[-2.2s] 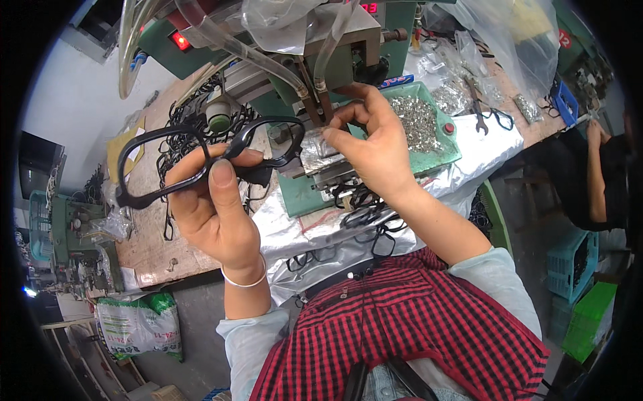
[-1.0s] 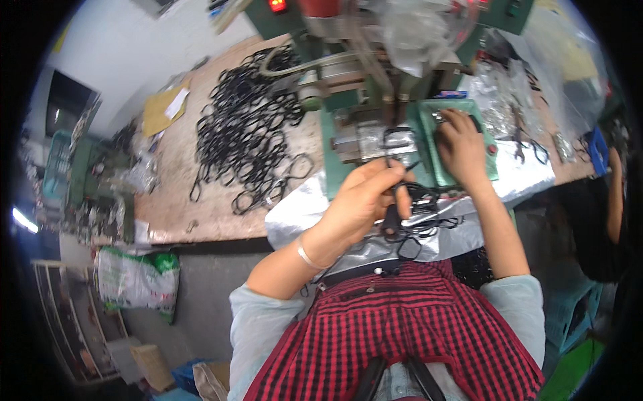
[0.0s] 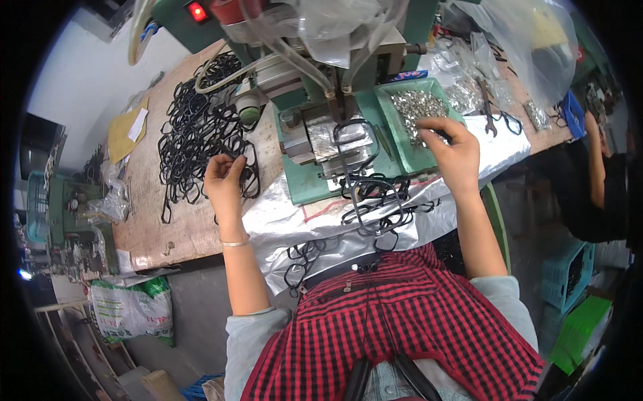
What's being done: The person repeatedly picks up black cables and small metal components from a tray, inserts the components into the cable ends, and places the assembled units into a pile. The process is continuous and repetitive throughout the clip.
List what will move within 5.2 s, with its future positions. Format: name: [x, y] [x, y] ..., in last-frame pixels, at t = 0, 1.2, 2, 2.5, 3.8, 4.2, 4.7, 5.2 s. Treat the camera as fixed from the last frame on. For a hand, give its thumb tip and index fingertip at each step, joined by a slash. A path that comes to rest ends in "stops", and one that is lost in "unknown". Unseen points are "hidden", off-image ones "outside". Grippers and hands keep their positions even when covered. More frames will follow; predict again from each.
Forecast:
black eyeglass frame: [244, 172] [356, 171] [355, 174] [355, 174] hidden hidden hidden hidden
black eyeglass frame: hidden hidden [242, 176] [251, 158] [358, 171] stops
black eyeglass frame: hidden hidden hidden hidden hidden hidden [249, 147] [243, 164]
left hand: [240, 156]/[236, 158] [346, 161]/[370, 170] [231, 200]/[218, 187] [241, 153]/[241, 155] [347, 162]/[366, 179] [365, 256]/[369, 256] [265, 159]/[254, 153] [255, 161]/[249, 156]
right hand: [423, 132]/[420, 123] [421, 126]/[424, 119] [423, 115]/[421, 108] [395, 119]/[390, 100] [421, 124]/[426, 118] [427, 114]/[427, 109] [438, 130]/[438, 123] [354, 119]/[361, 89]

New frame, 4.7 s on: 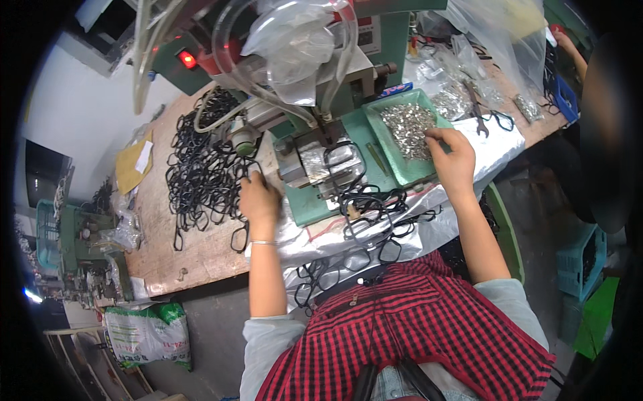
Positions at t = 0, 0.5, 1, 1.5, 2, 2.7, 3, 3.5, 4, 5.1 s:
black eyeglass frame: [253, 172] [248, 188] [232, 180] [348, 187] [355, 191] [355, 191] [355, 191] hidden hidden hidden
black eyeglass frame: hidden hidden hidden hidden hidden [248, 178] [246, 178] [356, 223] [350, 189] [350, 191]
left hand: [269, 183]/[258, 178] [259, 186]/[253, 181] [244, 184]/[223, 176] [350, 204]/[355, 201] [207, 187]/[197, 179] [244, 188]/[237, 177] [236, 177]/[229, 171] [318, 203]/[336, 203] [343, 179]/[360, 188] [241, 169]/[238, 167]
right hand: [429, 139]/[428, 133] [344, 140]/[348, 110] [352, 145]/[348, 118] [415, 137]/[417, 131] [413, 126]/[413, 120] [370, 137]/[366, 121] [345, 140]/[347, 106] [360, 149]/[347, 117] [416, 132]/[419, 127] [367, 140]/[364, 122]

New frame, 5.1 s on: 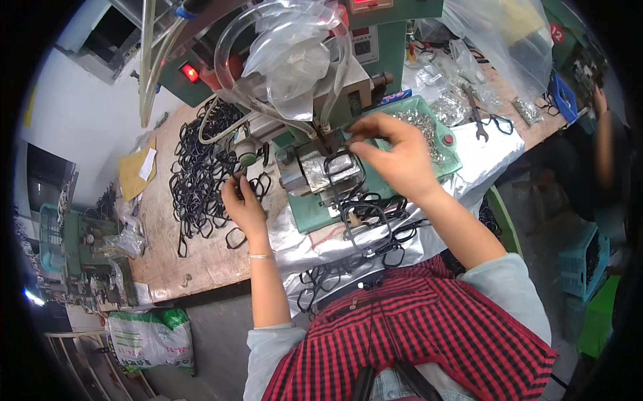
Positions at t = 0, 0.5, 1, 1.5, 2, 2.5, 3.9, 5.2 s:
black eyeglass frame: [246, 186] [215, 154] [349, 197] [350, 201] [350, 201] [350, 201] hidden hidden
black eyeglass frame: hidden hidden hidden hidden hidden [221, 189] [354, 201] [354, 201]
left hand: [245, 178]/[242, 176] [207, 170]/[191, 159] [348, 209]/[355, 208] [348, 276]/[337, 261] [222, 200]/[220, 195] [222, 192]/[220, 185] [213, 245]/[199, 241] [214, 148]/[214, 130]
right hand: [367, 149]/[364, 132] [338, 152]/[342, 115] [411, 148]/[415, 141] [412, 127]/[411, 121] [420, 139]/[421, 132] [344, 149]/[346, 114] [420, 137]/[422, 130] [337, 149]/[343, 112]

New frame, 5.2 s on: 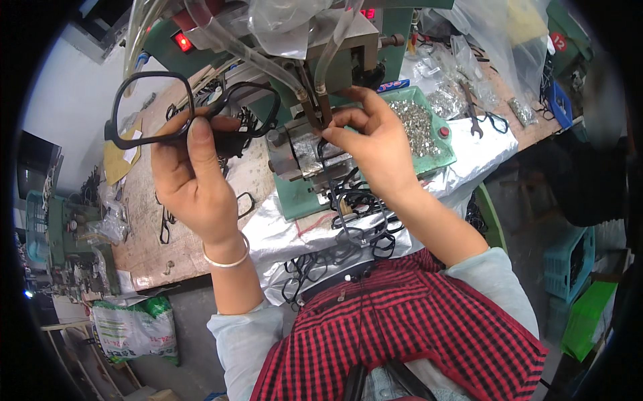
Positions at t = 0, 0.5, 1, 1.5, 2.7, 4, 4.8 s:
black eyeglass frame: [196, 112] [341, 183] [344, 185] [344, 185] hidden hidden hidden
black eyeglass frame: [242, 207] [242, 207] [242, 207] [209, 210] [299, 176] [342, 188] [342, 188]
black eyeglass frame: hidden hidden hidden hidden hidden [230, 175] [199, 177]
left hand: [195, 128]/[197, 109] [332, 175]/[352, 184] [236, 212]/[231, 203] [216, 215]/[211, 209] [303, 194]/[293, 186] [231, 178]/[226, 172] [188, 177]/[184, 177]
right hand: [327, 133]/[335, 94] [404, 134]/[407, 125] [417, 128]/[415, 121] [425, 136]/[422, 128] [373, 138]/[368, 116] [421, 138]/[422, 134] [325, 132]/[331, 99]

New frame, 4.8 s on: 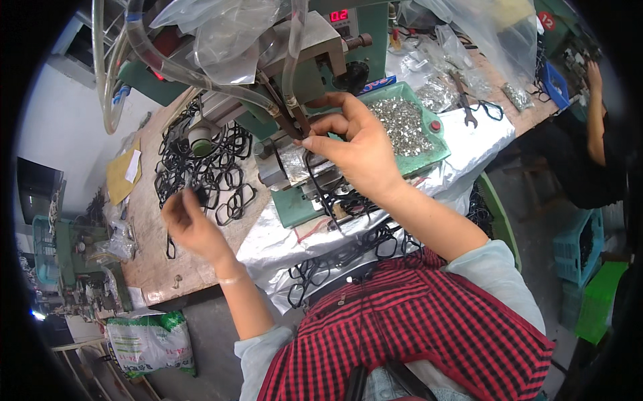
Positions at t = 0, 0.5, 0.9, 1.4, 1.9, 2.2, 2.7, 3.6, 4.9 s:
black eyeglass frame: [196, 192] [332, 187] [333, 192] [333, 192] [333, 192] [333, 192] hidden hidden hidden
black eyeglass frame: [235, 204] [235, 204] [235, 204] [235, 204] [230, 200] [199, 196] [328, 191] [354, 183] hidden
left hand: [185, 193]/[182, 194] [337, 204]/[329, 206] [332, 225]/[334, 216] [239, 211]/[226, 202] [225, 188]/[230, 196] [193, 200]/[198, 188] [313, 192]/[341, 194] [182, 199]/[179, 198] [180, 172]/[179, 151]
right hand: [310, 140]/[315, 105] [397, 134]/[399, 125] [403, 122]/[402, 118] [382, 119]/[381, 112] [337, 134]/[334, 108] [320, 140]/[324, 103] [381, 132]/[382, 120] [391, 115]/[390, 107] [313, 147]/[316, 104]

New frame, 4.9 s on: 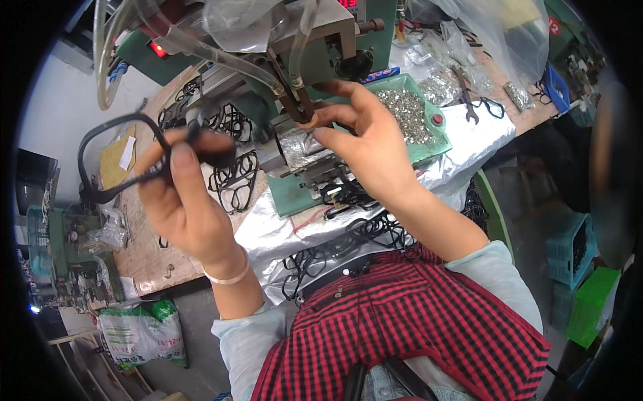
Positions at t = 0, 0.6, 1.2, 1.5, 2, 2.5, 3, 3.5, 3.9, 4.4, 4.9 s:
black eyeglass frame: [161, 150] [337, 178] [336, 181] [336, 181] [336, 181] hidden hidden hidden hidden hidden hidden
black eyeglass frame: hidden [234, 169] [234, 169] [232, 171] [217, 176] [199, 133] [189, 120] [336, 178] stops
left hand: [178, 154]/[177, 131] [323, 168]/[341, 179] [203, 195]/[201, 191] [228, 181]/[208, 185] [202, 174]/[200, 173] [186, 154]/[175, 139] [177, 136]/[164, 127] [328, 190]/[334, 190] [325, 197]/[308, 186] [218, 183]/[215, 173] [204, 172]/[202, 169]
right hand: [317, 133]/[321, 90] [375, 107]/[377, 99] [423, 109]/[419, 103] [386, 108]/[385, 100] [325, 125]/[328, 99] [310, 129]/[320, 97] [316, 126]/[320, 98] [401, 126]/[403, 114] [389, 109]/[389, 104] [397, 106]/[393, 98] [395, 133]/[392, 123]

